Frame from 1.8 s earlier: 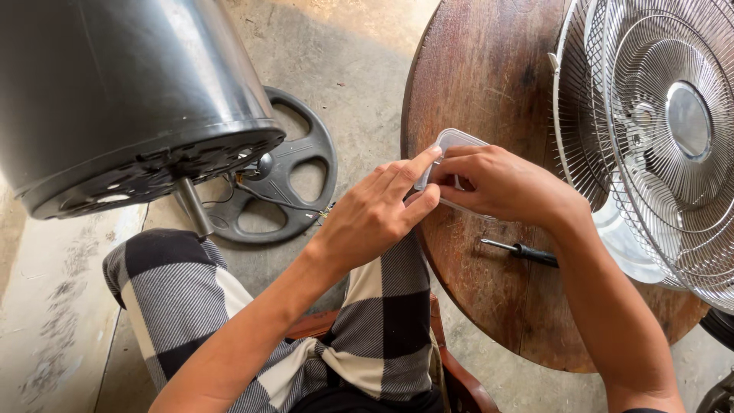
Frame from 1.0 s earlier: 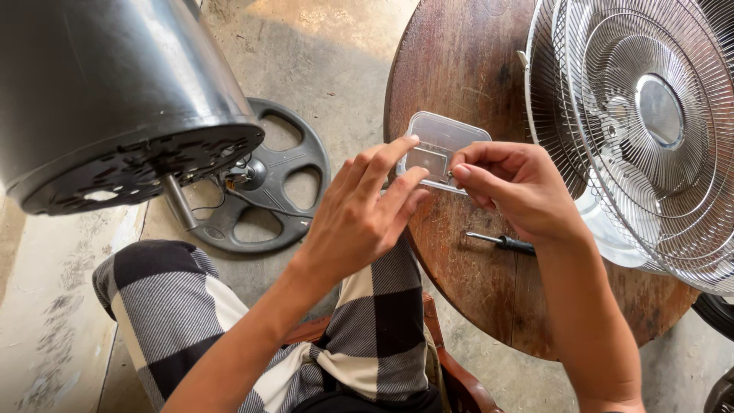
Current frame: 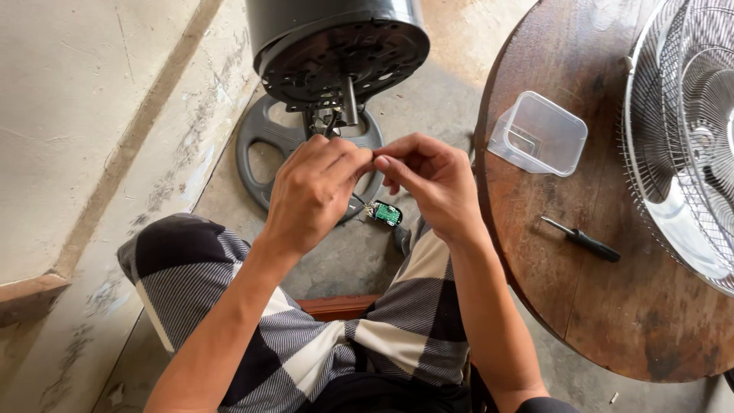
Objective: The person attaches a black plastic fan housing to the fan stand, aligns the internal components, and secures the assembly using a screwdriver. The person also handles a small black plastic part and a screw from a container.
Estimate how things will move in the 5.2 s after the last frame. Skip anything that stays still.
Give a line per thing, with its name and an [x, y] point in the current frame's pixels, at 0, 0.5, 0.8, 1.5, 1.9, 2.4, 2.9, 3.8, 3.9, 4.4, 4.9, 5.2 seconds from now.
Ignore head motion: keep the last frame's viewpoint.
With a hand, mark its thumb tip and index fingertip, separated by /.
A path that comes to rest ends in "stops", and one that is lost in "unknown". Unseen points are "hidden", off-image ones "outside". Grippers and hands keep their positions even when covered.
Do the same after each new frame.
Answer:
black fan motor housing: [336, 46] [328, 60] [334, 55] [347, 59] [353, 64] [371, 67] [370, 66] [373, 50] [372, 50] [379, 44] stops
small metal screw: [374, 157] hidden hidden hidden [325, 130] [305, 117] [298, 117] [330, 121] [334, 120] [345, 120] stops
left hand: [365, 170]/[368, 155] [308, 128]/[254, 78] [300, 113]/[276, 84] [295, 116]/[278, 83] [293, 114]/[276, 77] [297, 113]/[282, 75] [283, 112]/[277, 79] [307, 111]/[292, 89] [309, 111]/[294, 91] [320, 112]/[319, 89] [329, 112]/[323, 93] [327, 114]/[319, 93]
right hand: [386, 164]/[381, 158] [389, 103]/[382, 100] [381, 104]/[377, 101] [373, 119]/[371, 107] [334, 140]/[335, 126] [310, 128]/[314, 115] [305, 122]/[319, 118] [340, 122]/[358, 128] [343, 123]/[361, 129] [351, 114]/[374, 122] [360, 111]/[369, 104] [355, 113]/[359, 108]

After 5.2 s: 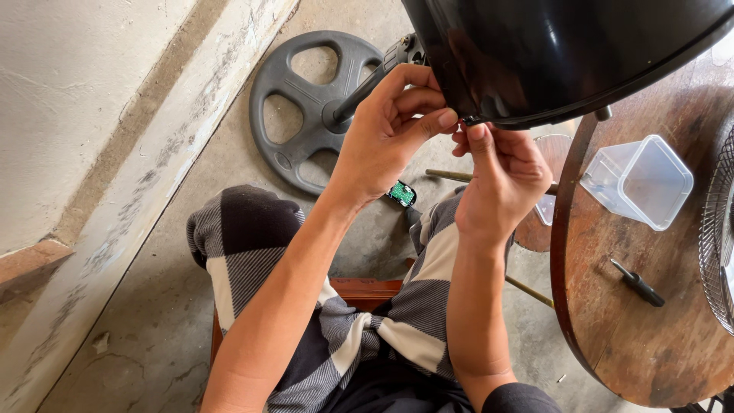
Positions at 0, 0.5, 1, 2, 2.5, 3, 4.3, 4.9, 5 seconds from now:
black fan motor housing: [562, 55] [555, 60] [550, 62] [546, 65] stops
right hand: [479, 124]/[483, 117] [459, 127]/[478, 122] [464, 129]/[479, 126] [487, 135]/[478, 135] [486, 132]/[479, 130] [480, 135]/[472, 136] [485, 130]/[477, 128] [484, 130]/[488, 120] [485, 130]/[491, 122]

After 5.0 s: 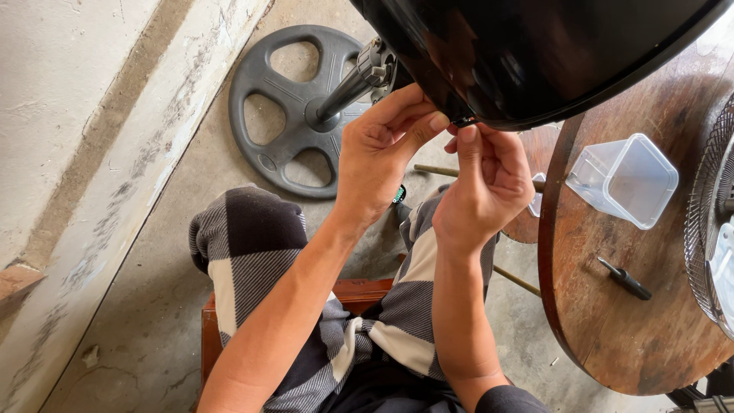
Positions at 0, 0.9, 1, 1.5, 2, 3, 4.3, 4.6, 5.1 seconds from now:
left hand: [442, 123]/[442, 87] [430, 110]/[435, 83] [427, 111]/[430, 86] [435, 110]/[438, 79] [440, 114]/[447, 90] [437, 113]/[438, 87] [437, 119]/[436, 90] [438, 117]/[442, 94] [443, 120]/[450, 94]
right hand: [471, 128]/[477, 119] [446, 129]/[462, 125] [445, 127]/[461, 125] [449, 129]/[461, 127] [455, 135]/[467, 131] [478, 125]/[470, 118] [479, 130]/[464, 113] [483, 129]/[465, 117] [474, 138]/[470, 131]

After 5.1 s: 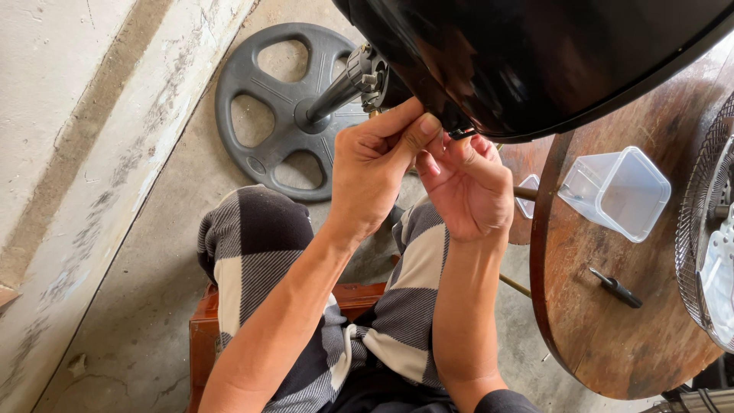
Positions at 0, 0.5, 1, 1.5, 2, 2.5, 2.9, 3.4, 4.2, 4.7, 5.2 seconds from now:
black fan motor housing: [530, 62] [526, 67] [521, 64] [520, 63] [522, 66] [515, 68] [506, 72] [505, 78] [522, 82] [525, 75] [516, 71]
left hand: [432, 124]/[438, 95] [438, 131]/[450, 101] [436, 123]/[446, 97] [440, 121]/[448, 93] [435, 124]/[447, 99] [433, 123]/[447, 100] [434, 123]/[448, 107] [419, 121]/[436, 108] [400, 131]/[417, 135] [403, 137]/[414, 143] [410, 141]/[418, 147]
right hand: [464, 140]/[461, 133] [468, 137]/[471, 126] [469, 135]/[463, 136] [483, 133]/[477, 141] [481, 134]/[474, 129] [470, 142]/[479, 128] [480, 137]/[478, 124] [473, 132]/[455, 127] [440, 142]/[430, 132] [434, 149]/[425, 144] [445, 151]/[435, 144]

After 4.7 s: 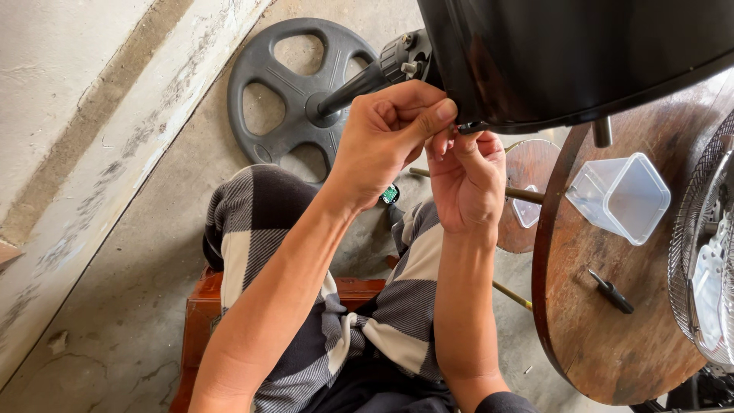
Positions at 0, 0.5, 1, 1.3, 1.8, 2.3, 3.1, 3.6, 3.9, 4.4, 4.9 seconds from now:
black fan motor housing: [571, 57] [563, 54] [564, 46] [569, 46] [560, 44] [557, 49] [548, 54] [551, 54] [556, 55] [552, 55] [548, 52]
left hand: [448, 106]/[455, 116] [453, 112]/[458, 121] [453, 107]/[461, 119] [462, 115]/[464, 123] [463, 103]/[460, 124] [457, 103]/[461, 118] [452, 100]/[461, 105] [458, 100]/[459, 107] [470, 127]/[464, 115] [471, 122]/[474, 102] [467, 119]/[469, 101]
right hand: [468, 129]/[459, 125] [477, 134]/[468, 127] [480, 133]/[470, 128] [488, 136]/[477, 129] [488, 133]/[469, 120] [486, 131]/[470, 121] [482, 119]/[478, 104] [480, 118]/[477, 110] [478, 135]/[461, 115] [480, 129]/[460, 112] [488, 122]/[485, 113]

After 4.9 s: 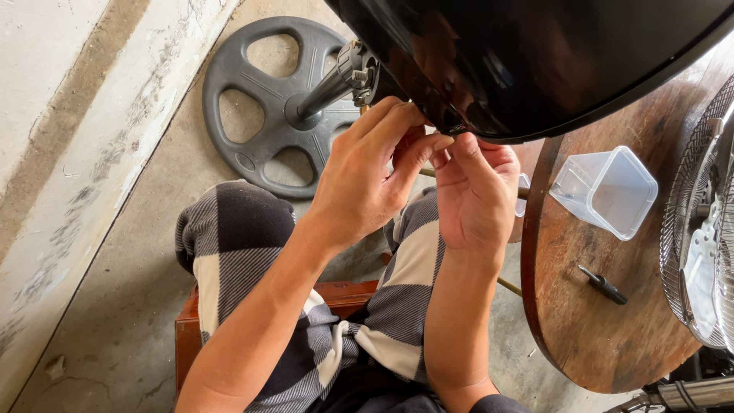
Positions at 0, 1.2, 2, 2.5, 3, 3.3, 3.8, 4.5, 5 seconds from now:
black fan motor housing: [525, 62] [525, 66] [520, 65] [495, 70] [448, 37] [461, 45] [443, 42] [463, 45] [476, 49]
left hand: [441, 139]/[442, 120] [425, 122]/[432, 133] [435, 122]/[441, 122] [455, 124]/[464, 129] [446, 128]/[448, 147] [460, 127]/[459, 151] [457, 126]/[453, 153] [456, 121]/[463, 150] [461, 121]/[470, 141]
right hand: [466, 135]/[463, 125] [463, 139]/[461, 124] [466, 133]/[475, 119] [485, 133]/[480, 118] [474, 143]/[475, 130] [475, 150]/[493, 135] [476, 140]/[491, 129] [458, 134]/[484, 136] [466, 140]/[481, 137]

